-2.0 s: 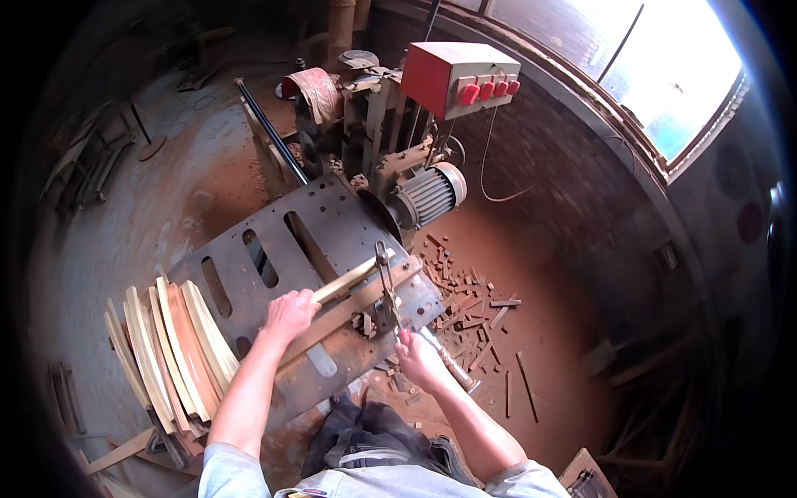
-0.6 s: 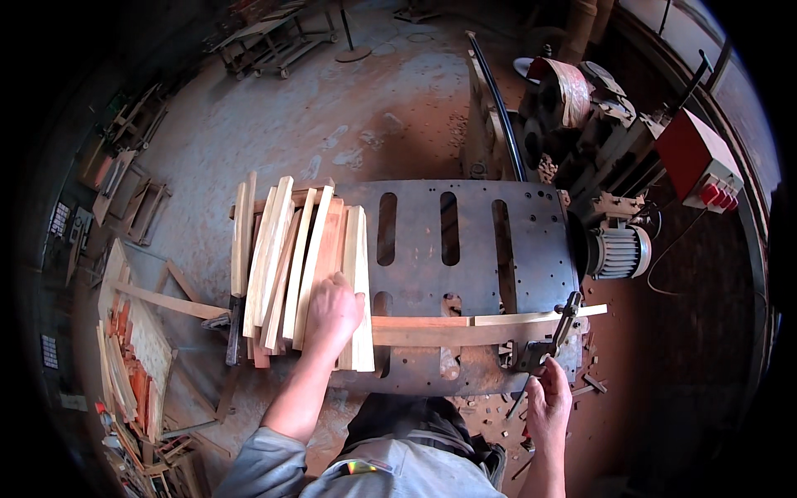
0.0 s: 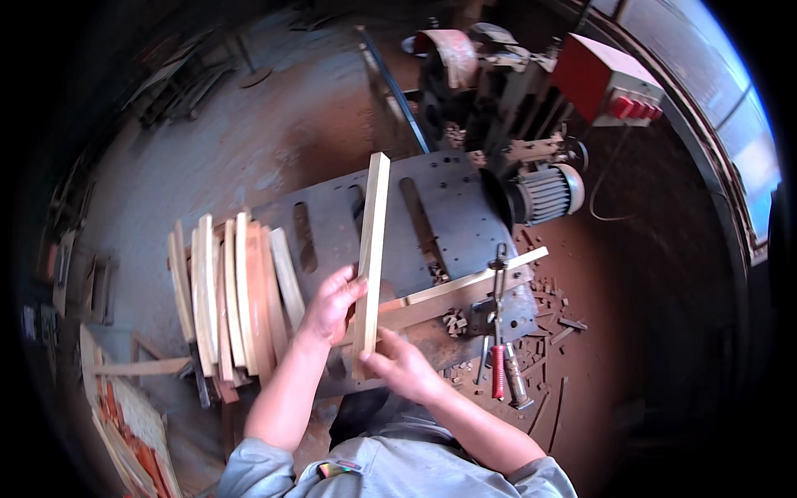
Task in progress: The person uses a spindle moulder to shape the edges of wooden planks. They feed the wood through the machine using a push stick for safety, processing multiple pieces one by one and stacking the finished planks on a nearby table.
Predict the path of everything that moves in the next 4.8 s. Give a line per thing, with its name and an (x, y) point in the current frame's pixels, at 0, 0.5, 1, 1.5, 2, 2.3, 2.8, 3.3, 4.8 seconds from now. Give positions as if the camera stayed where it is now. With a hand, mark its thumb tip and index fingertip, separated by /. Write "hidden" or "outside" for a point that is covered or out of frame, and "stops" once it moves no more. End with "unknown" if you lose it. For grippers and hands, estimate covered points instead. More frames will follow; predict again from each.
metal sliding machine table: (392, 261) (392, 261) (392, 261) (392, 261) (392, 261) (392, 261) (392, 261) (376, 267) (372, 232)
red-handled clamp lever: (498, 324) (497, 312) (489, 312) (488, 322) (488, 320) (488, 320) (487, 313) (476, 312) (465, 289)
curved pale wooden plank: (477, 278) (477, 278) (477, 278) (477, 278) (471, 278) (468, 280) (474, 279) (475, 275) (450, 263)
curved pale wooden plank: (371, 264) (409, 264) (449, 269) (462, 274) (458, 273) (458, 275) (462, 273) (463, 270) (441, 254)
left hand: (365, 279)/(373, 271) (385, 281)/(392, 275) (429, 282)/(429, 270) (439, 280)/(442, 277) (456, 315)/(445, 271) (453, 316)/(447, 273) (455, 317)/(456, 277) (448, 316)/(450, 276) (438, 292)/(439, 262)
right hand: (361, 351)/(366, 338) (490, 358)/(518, 337) (458, 374)/(490, 350) (472, 376)/(495, 350) (541, 298)/(545, 289) (539, 261)/(545, 252) (471, 369)/(488, 349) (460, 357)/(475, 351) (449, 330)/(453, 326)

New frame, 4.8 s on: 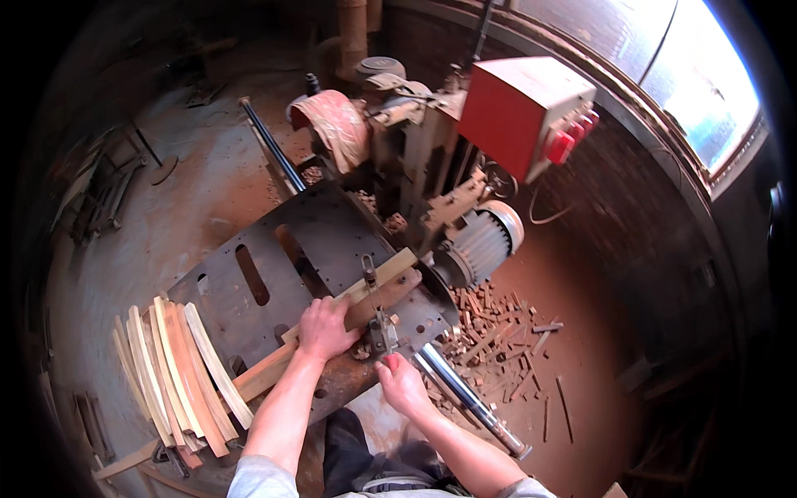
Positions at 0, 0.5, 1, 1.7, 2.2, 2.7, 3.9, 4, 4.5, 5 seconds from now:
metal sliding machine table: (299, 299) (291, 296) (249, 275) (215, 233) (198, 209) (182, 183) (225, 265) (241, 287) (315, 404) (437, 479)
red-handled clamp lever: (380, 317) (382, 303) (339, 264) (269, 215) (245, 188) (227, 166) (284, 236) (303, 258) (436, 377) (528, 454)
curved pale wooden plank: (355, 296) (348, 292) (301, 258) (253, 205) (231, 182) (229, 179) (157, 324) (174, 347) (351, 496) outside
curved pale wooden plank: (347, 291) (341, 284) (297, 252) (253, 205) (231, 184) (230, 181) (151, 326) (167, 347) (327, 481) outside
left hand: (359, 331)/(349, 300) (357, 315)/(344, 288) (319, 283)/(304, 253) (259, 234)/(251, 213) (237, 207)/(230, 189) (228, 187)/(230, 184) (149, 350)/(155, 330) (166, 370)/(172, 353) outside/(336, 482) outside
right hand: (377, 364)/(387, 361) (382, 347)/(387, 347) (341, 311)/(352, 314) (267, 253)/(277, 257) (239, 218)/(253, 222) (221, 190)/(230, 196) (286, 277)/(294, 287) (308, 304)/(319, 308) (448, 420)/(451, 415) (527, 474)/(530, 475)

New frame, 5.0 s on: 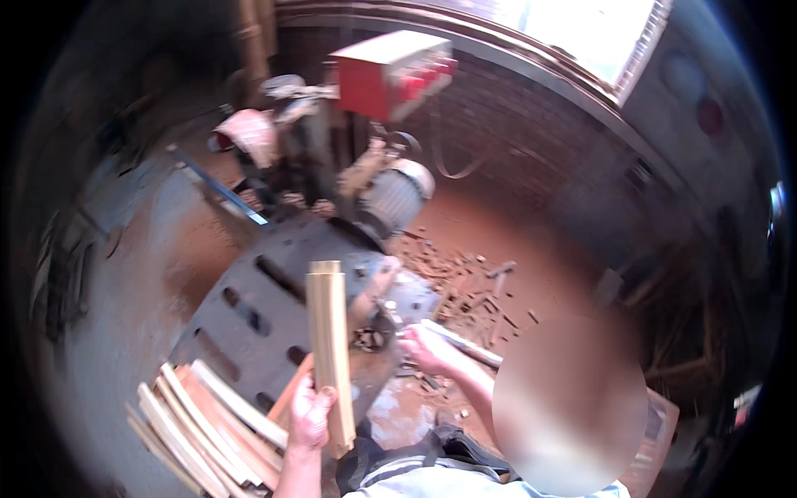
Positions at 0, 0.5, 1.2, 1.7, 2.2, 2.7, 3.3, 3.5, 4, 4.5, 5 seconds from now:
metal sliding machine table: (296, 326) hidden hidden (341, 365) stops
red-handled clamp lever: (391, 316) hidden hidden (440, 362) (440, 362) (434, 344) (436, 343) (438, 340) (437, 333) (440, 329) (437, 337)
curved pale wooden plank: (336, 355) (549, 345) (646, 445) hidden hidden hidden hidden hidden hidden hidden hidden
curved pale wooden plank: (321, 357) (546, 338) (553, 337) (558, 336) (469, 425) (357, 359) (389, 328) (405, 323) stops
curved pale wooden plank: (237, 405) (237, 405) (237, 405) (237, 405) (237, 405) (237, 405) (237, 405) (237, 405) (237, 405) (294, 443) (310, 377)
left hand: (331, 387)/(323, 364) (532, 371)/(529, 347) (493, 358)/(478, 333) (545, 363)/(545, 362) (435, 437)/(435, 419) (348, 380)/(336, 377) (374, 348)/(374, 342) (393, 340)/(395, 334) (395, 340)/(394, 335) (308, 448)/(275, 443) (309, 405)/(312, 398)
right hand: (398, 341)/(409, 349) (555, 363)/(545, 352) (656, 441)/(657, 445) (615, 397)/(619, 384) (530, 430)/(514, 410) (461, 407)/(460, 369) (472, 384)/(467, 366) (474, 383)/(470, 363) (478, 375)/(472, 363) (486, 380)/(484, 360) (464, 387)/(464, 358)

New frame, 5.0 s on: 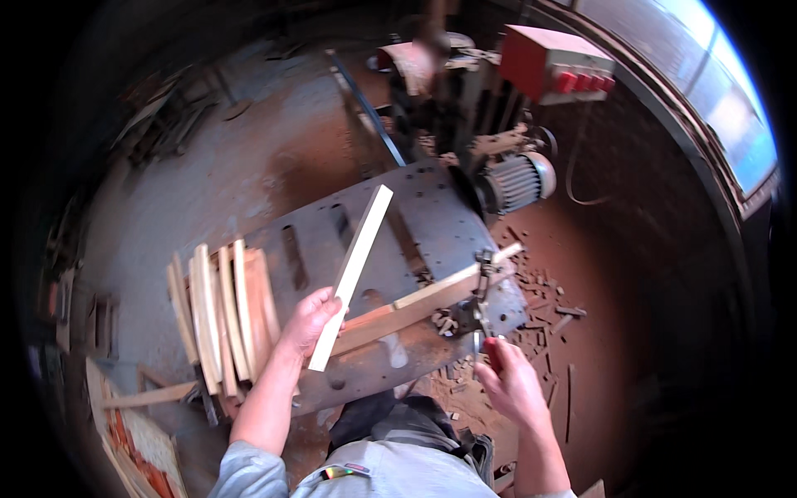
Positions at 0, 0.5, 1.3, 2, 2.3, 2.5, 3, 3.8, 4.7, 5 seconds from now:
metal sliding machine table: (371, 276) (371, 276) (371, 276) (371, 276) (371, 276) (371, 276) (377, 273) (368, 251) (356, 232) (348, 231)
red-handled clamp lever: (482, 309) (480, 315) (490, 327) (490, 327) (479, 316) (474, 308) (462, 300) (460, 282) (465, 263) (460, 254)
curved pale wooden plank: (458, 276) (458, 276) (460, 282) (462, 284) (459, 280) (458, 278) (457, 274) (446, 267) (437, 253) (429, 248)
curved pale wooden plank: (351, 276) (452, 270) (453, 275) (456, 275) (453, 274) (452, 271) (451, 267) (440, 258) (431, 244) (423, 239)
left hand: (337, 301)/(343, 296) (437, 285)/(438, 275) (456, 316)/(445, 275) (456, 316)/(445, 277) (453, 315)/(443, 279) (450, 315)/(442, 279) (442, 312)/(440, 276) (438, 301)/(437, 269) (435, 282)/(433, 252) (432, 277)/(426, 246)
right hand: (476, 367)/(492, 342) (470, 373)/(490, 348) (533, 265)/(539, 256) (522, 255)/(533, 252) (469, 368)/(501, 339) (469, 352)/(481, 345) (460, 342)/(465, 344) (459, 332)/(460, 330) (464, 313)/(464, 311) (459, 306)/(461, 306)

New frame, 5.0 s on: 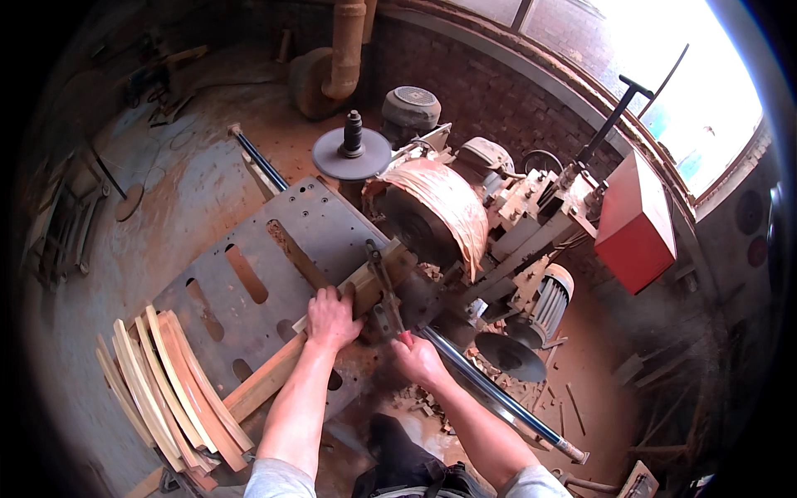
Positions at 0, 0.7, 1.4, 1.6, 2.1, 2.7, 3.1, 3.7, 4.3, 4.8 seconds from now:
metal sliding machine table: (286, 299) (246, 254) (220, 215) (211, 210) (195, 191) (201, 205) (174, 237) (206, 235) (292, 389) (417, 467)
red-handled clamp lever: (390, 296) (321, 247) (287, 206) (278, 197) (273, 193) (279, 195) (283, 197) (348, 263) (453, 358) (550, 469)
curved pale wooden plank: (352, 288) (304, 234) (267, 200) (260, 195) (258, 203) (241, 146) (174, 270) (232, 255) (330, 463) (512, 476)
curved pale wooden plank: (346, 281) (298, 228) (263, 196) (255, 192) (255, 200) (237, 143) (172, 281) (216, 249) (308, 462) (505, 477)
left hand: (359, 317)/(348, 285) (303, 266)/(293, 237) (268, 223)/(258, 201) (255, 206)/(248, 198) (259, 207)/(257, 205) (218, 174)/(222, 158) (173, 245)/(169, 209) (191, 308)/(193, 281) outside/(309, 474) outside/(488, 486)
right hand: (391, 340)/(397, 346) (324, 282)/(331, 288) (280, 232)/(290, 239) (272, 224)/(285, 220) (275, 209)/(286, 215) (282, 225)/(290, 227) (280, 228)/(293, 228) (312, 274)/(319, 273) (472, 416)/(479, 404) outside/(572, 467)

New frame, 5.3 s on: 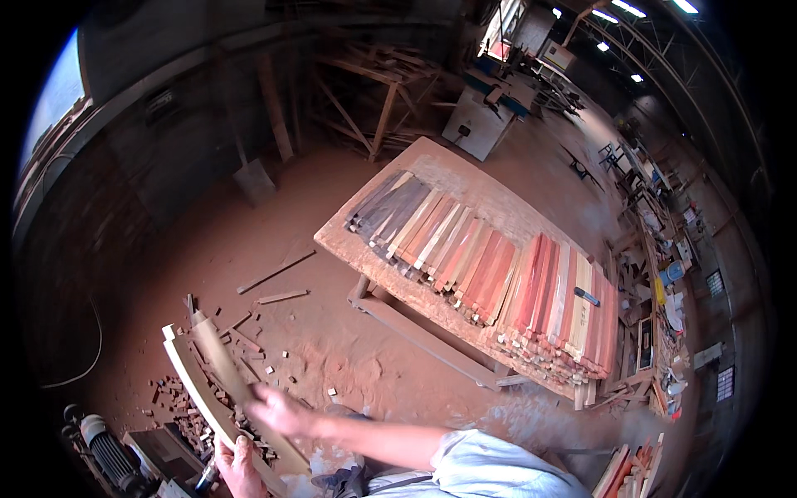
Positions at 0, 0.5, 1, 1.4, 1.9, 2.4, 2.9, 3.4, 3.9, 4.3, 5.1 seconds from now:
curved pale wooden plank: (243, 392) (410, 213) (423, 222) (427, 220) hidden hidden hidden hidden hidden hidden hidden
curved pale wooden plank: (214, 411) hidden hidden hidden (153, 463) hidden outside outside outside stops
left hand: (237, 438)/(227, 423) (208, 487)/(191, 479) outside/(188, 495) (196, 483)/(189, 479) (205, 462)/(198, 458) outside outside outside outside outside outside
right hand: (246, 396)/(243, 395) (407, 204)/(417, 206) (427, 195)/(434, 195) (411, 201)/(423, 201) (258, 466)/(236, 452) outside outside outside outside outside outside

